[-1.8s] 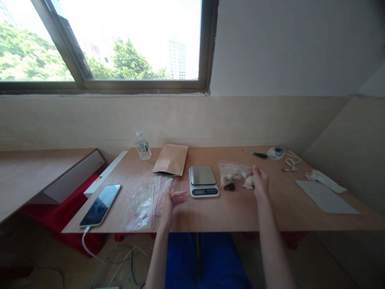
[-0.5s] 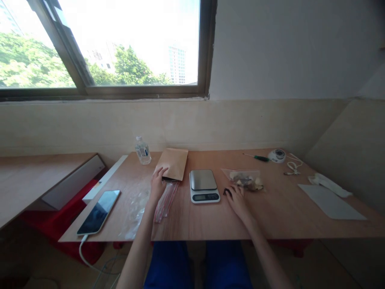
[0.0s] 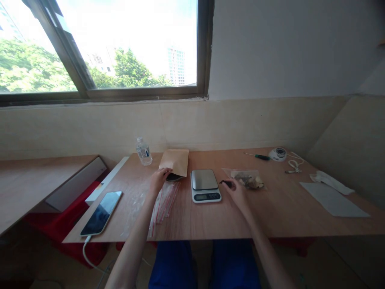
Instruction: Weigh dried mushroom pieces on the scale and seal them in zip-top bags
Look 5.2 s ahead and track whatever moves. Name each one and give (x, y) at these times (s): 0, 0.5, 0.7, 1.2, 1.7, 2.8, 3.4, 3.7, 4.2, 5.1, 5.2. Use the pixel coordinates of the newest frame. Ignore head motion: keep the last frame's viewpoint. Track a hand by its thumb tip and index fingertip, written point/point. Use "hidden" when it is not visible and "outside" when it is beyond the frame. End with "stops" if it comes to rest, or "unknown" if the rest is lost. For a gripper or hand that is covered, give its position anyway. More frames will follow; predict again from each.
brown kraft paper pouch: (174, 164) (178, 167) (179, 167) (181, 169) stops
dark round dried mushroom cap: (227, 184) (207, 173) stops
tan dried mushroom piece: hidden hidden hidden hidden (208, 174) (201, 179) stops
left hand: (170, 171)/(173, 170) (177, 165)/(178, 164) (180, 168)/(181, 166) (183, 173)/(184, 171) (179, 168)/(179, 167) (181, 174)/(182, 172) (180, 179)/(182, 177) (182, 179)/(183, 178) (185, 180)/(186, 179) stops
right hand: (223, 182)/(224, 181) (196, 181)/(189, 178) (182, 182)/(177, 180) (182, 185)/(179, 181) (206, 178)/(208, 174) (181, 186)/(179, 180) (178, 190)/(180, 185) (179, 191)/(181, 183) (179, 192)/(177, 187) (213, 187)/(211, 183) (215, 185)/(212, 181)

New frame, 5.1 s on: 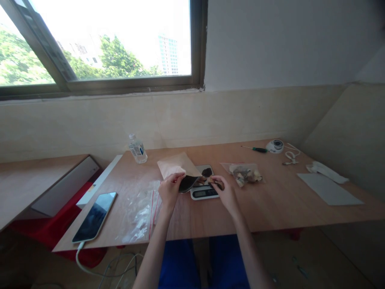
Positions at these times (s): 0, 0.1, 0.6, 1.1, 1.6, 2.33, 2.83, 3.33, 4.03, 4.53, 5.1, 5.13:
brown kraft paper pouch: (179, 168) (179, 168) (174, 167) (174, 167) (173, 167) (174, 164) (173, 166) (174, 166) (173, 168) (168, 165) stops
brown dried mushroom chunk: hidden hidden hidden hidden hidden hidden hidden hidden (197, 187) (208, 180) stops
left hand: (183, 176)/(184, 174) (183, 176)/(184, 175) (172, 172)/(173, 170) (172, 174)/(173, 172) (170, 173)/(170, 171) (172, 171)/(173, 169) (170, 176)/(172, 175) (172, 176)/(173, 175) (168, 174)/(168, 172) (162, 180)/(162, 178) (157, 192)/(159, 189) (156, 194)/(159, 191)
right hand: (212, 183)/(210, 179) (213, 181)/(211, 177) (216, 170)/(213, 172) (213, 166)/(208, 165) (191, 169)/(190, 165) (180, 188)/(169, 186) (168, 182)/(167, 177) (176, 181)/(171, 182) (199, 187)/(198, 182) (213, 183)/(209, 183) (219, 188)/(214, 185) (221, 189)/(215, 186)

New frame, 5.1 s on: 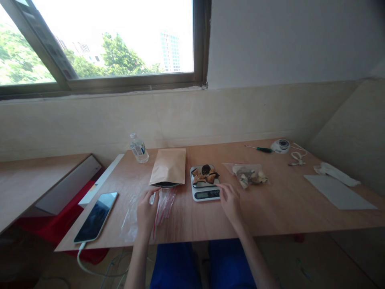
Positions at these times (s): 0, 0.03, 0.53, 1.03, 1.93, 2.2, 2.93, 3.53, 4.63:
clear zip-top bag with red strip: (131, 215) (131, 215) (143, 209) (146, 203) (162, 204) (160, 204) (174, 193) (184, 180) (192, 186)
brown dried mushroom slice: (196, 172) (196, 172) (196, 172) (196, 172) (195, 171) (197, 164) hidden hidden (240, 195)
left hand: (158, 193)/(160, 190) (157, 195)/(160, 191) (157, 214)/(153, 207) (157, 205)/(155, 200) (157, 205)/(157, 200) (159, 204)/(159, 200) (172, 191)/(173, 188) (180, 178)/(181, 176) (186, 182)/(187, 187)
right hand: (222, 190)/(216, 186) (223, 191)/(218, 187) (231, 198)/(225, 196) (211, 199)/(205, 196) (195, 170)/(196, 172) (198, 166)/(198, 168) (232, 188)/(228, 185) (231, 189)/(227, 187) (213, 177)/(214, 171)

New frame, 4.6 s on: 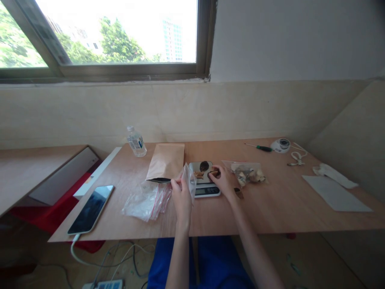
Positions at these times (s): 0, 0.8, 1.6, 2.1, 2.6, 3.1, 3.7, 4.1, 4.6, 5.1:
clear zip-top bag with red strip: (188, 183) (188, 185) (189, 186) (189, 187) (188, 189) (189, 189) (191, 188) (195, 186) (202, 192) (204, 194)
dark dried mushroom with stem: (215, 172) (194, 180) hidden hidden hidden hidden hidden hidden hidden hidden
brown dried mushroom chunk: (212, 174) (194, 181) hidden hidden hidden hidden hidden hidden hidden hidden
right hand: (211, 173)/(212, 167) (191, 180)/(187, 173) (197, 178)/(197, 172) (197, 176)/(191, 168) (206, 166)/(202, 160) (205, 167)/(202, 165) (202, 190)/(199, 180) (202, 184)/(198, 179) (220, 183)/(211, 184) (227, 181)/(219, 180)

